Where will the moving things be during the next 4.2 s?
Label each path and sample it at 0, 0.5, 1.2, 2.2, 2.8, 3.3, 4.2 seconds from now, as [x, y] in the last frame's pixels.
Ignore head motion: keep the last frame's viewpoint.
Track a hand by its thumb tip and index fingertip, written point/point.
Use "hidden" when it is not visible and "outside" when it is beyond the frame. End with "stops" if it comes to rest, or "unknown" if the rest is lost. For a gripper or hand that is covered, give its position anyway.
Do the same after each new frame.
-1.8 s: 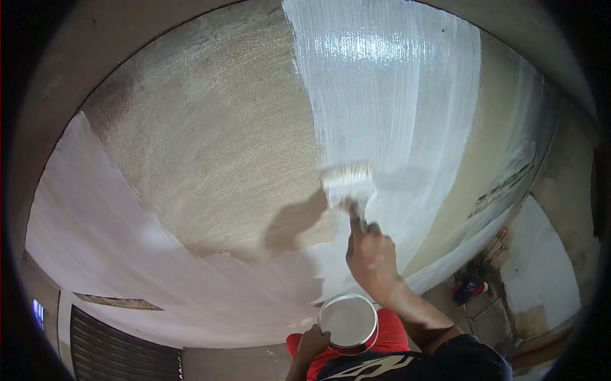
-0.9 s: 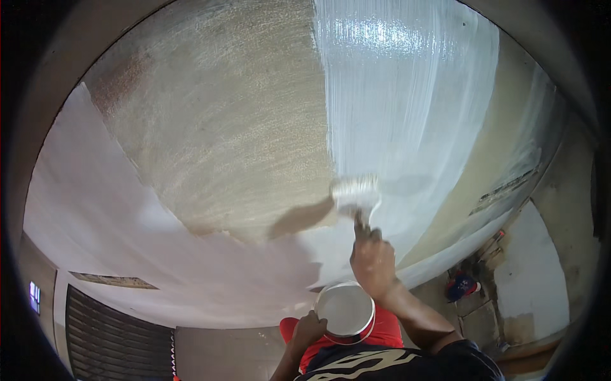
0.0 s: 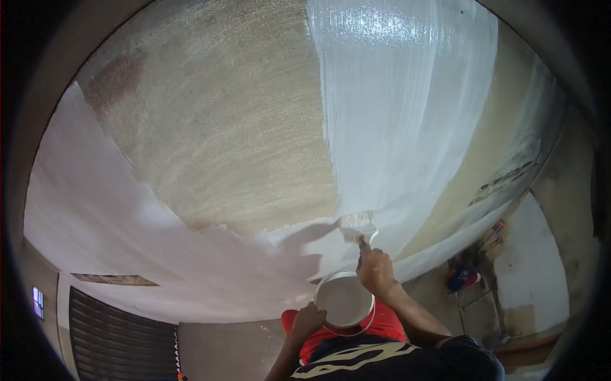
wide paintbrush with red-tipped handle: [361, 231] [368, 144] [353, 231] [380, 200] [393, 180] [408, 209] [391, 237]
right hand: [366, 258]/[366, 237] [377, 181]/[372, 154] [355, 244]/[352, 226] [387, 209]/[384, 199] [396, 209]/[397, 192] [414, 221]/[414, 212] [398, 253]/[402, 234]

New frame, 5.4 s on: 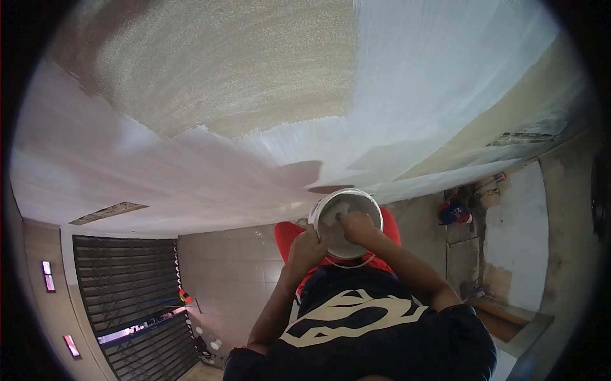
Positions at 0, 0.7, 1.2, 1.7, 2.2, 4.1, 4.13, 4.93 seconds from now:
wide paintbrush with red-tipped handle: [340, 213] [350, 219] [376, 232] [386, 221] [396, 161] hidden hidden [44, 85]
right hand: [348, 225]/[339, 218] [360, 227]/[356, 219] [398, 239]/[386, 239] [408, 233]/[401, 243] [417, 191]/[383, 194] unknown

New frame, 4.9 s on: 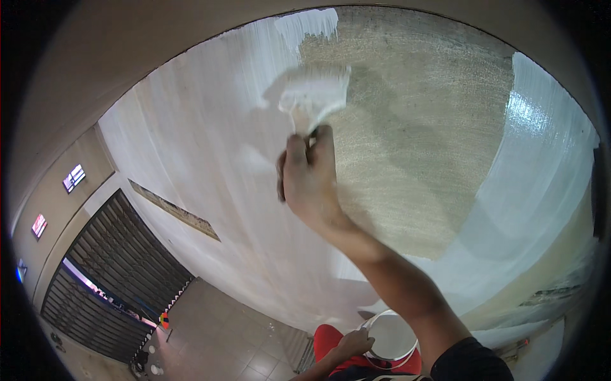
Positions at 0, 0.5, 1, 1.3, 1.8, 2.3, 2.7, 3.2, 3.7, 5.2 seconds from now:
wide paintbrush with red-tipped handle: [309, 110] [299, 152] [305, 98] [312, 215] [304, 168] [322, 222] [311, 209] [316, 220] [316, 216] [320, 228]
small white paint bucket: [390, 337] [380, 351] [389, 338] [394, 325] [380, 349] [396, 328] [379, 352] [395, 328] [385, 347] [396, 328]
left hand: [372, 338]/[362, 337] [370, 338]/[363, 336] [372, 339]/[364, 337] [373, 341]/[370, 333] [368, 341]/[361, 337] [376, 344]/[377, 337] [370, 339]/[371, 335] [377, 342]/[378, 333] [368, 342]/[371, 337] [376, 342]/[377, 336]
right hand: [295, 138]/[300, 144] [292, 175]/[294, 181] [285, 135]/[289, 137] [300, 234]/[305, 234] [277, 182]/[275, 180] [307, 237]/[305, 242] [296, 213]/[293, 218] [303, 236]/[301, 243] [299, 215]/[300, 216] [303, 238]/[301, 244]

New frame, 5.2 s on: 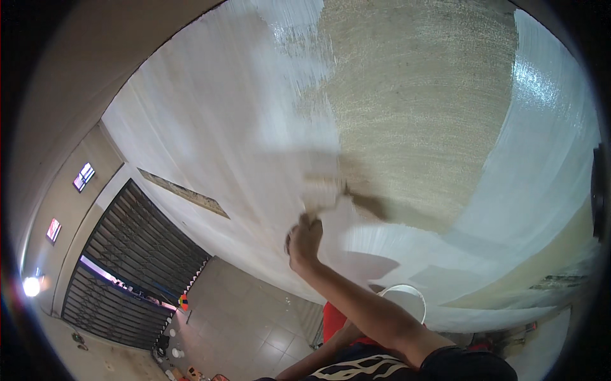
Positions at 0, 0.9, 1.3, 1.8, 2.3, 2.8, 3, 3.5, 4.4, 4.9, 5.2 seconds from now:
wide paintbrush with red-tipped handle: [319, 201] [285, 126] [328, 210] [363, 156] [423, 288] [409, 312] [399, 309] [389, 302] [424, 309] [428, 316] [432, 290]
small white paint bucket: [402, 305] [388, 329] [394, 314] [399, 313] [394, 312] [396, 314] [395, 316] [395, 316] [394, 314] stops
left hand: [381, 319]/[383, 313] [379, 319]/[377, 315] [381, 314]/[374, 311] [380, 318]/[371, 316] [376, 317]/[367, 315] stops
right hand: [302, 211]/[300, 218] [275, 142]/[272, 152] [336, 232]/[338, 218] [388, 268]/[372, 193] [435, 326]/[431, 296] [410, 318]/[415, 312] [399, 315]/[403, 311] [384, 307]/[389, 303] [440, 301]/[434, 306] [436, 314]/[430, 316] [446, 282]/[435, 284]

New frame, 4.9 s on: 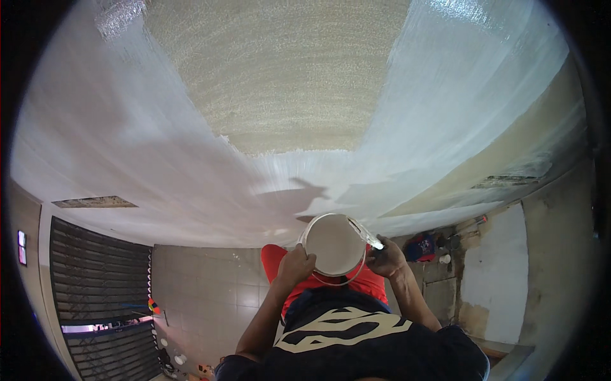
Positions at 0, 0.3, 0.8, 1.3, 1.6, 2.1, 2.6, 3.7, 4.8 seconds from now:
wide paintbrush with red-tipped handle: [370, 239] [364, 215] hidden hidden [113, 108] hidden hidden [165, 163] hidden
left hand: [311, 255]/[301, 254] [313, 253]/[302, 252] [321, 252]/[311, 251] [320, 251]/[312, 252] [320, 252]/[311, 250] [320, 251]/[311, 250] [321, 250]/[312, 247] [319, 253]/[311, 249] [316, 253]/[308, 250]
right hand: [378, 234]/[372, 239] [377, 203]/[365, 208] unknown

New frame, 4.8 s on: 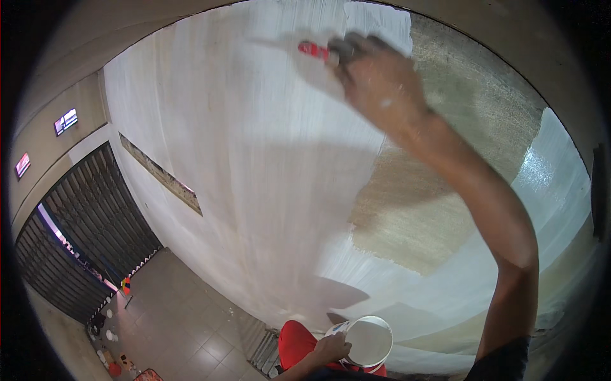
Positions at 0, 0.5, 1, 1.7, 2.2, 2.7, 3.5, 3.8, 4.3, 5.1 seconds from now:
wide paintbrush with red-tipped handle: [329, 54] [300, 179] [357, 145] [334, 100] [312, 262] [379, 154] [405, 168] [359, 246] [402, 161] [408, 159]
right hand: [340, 74]/[340, 61] [320, 181]/[313, 175] [346, 167]/[339, 157] [348, 118]/[341, 109] [313, 268]/[311, 265] [384, 171]/[381, 166] [406, 189]/[403, 181] [351, 262]/[349, 259] [403, 190]/[401, 184] [401, 195]/[404, 186]

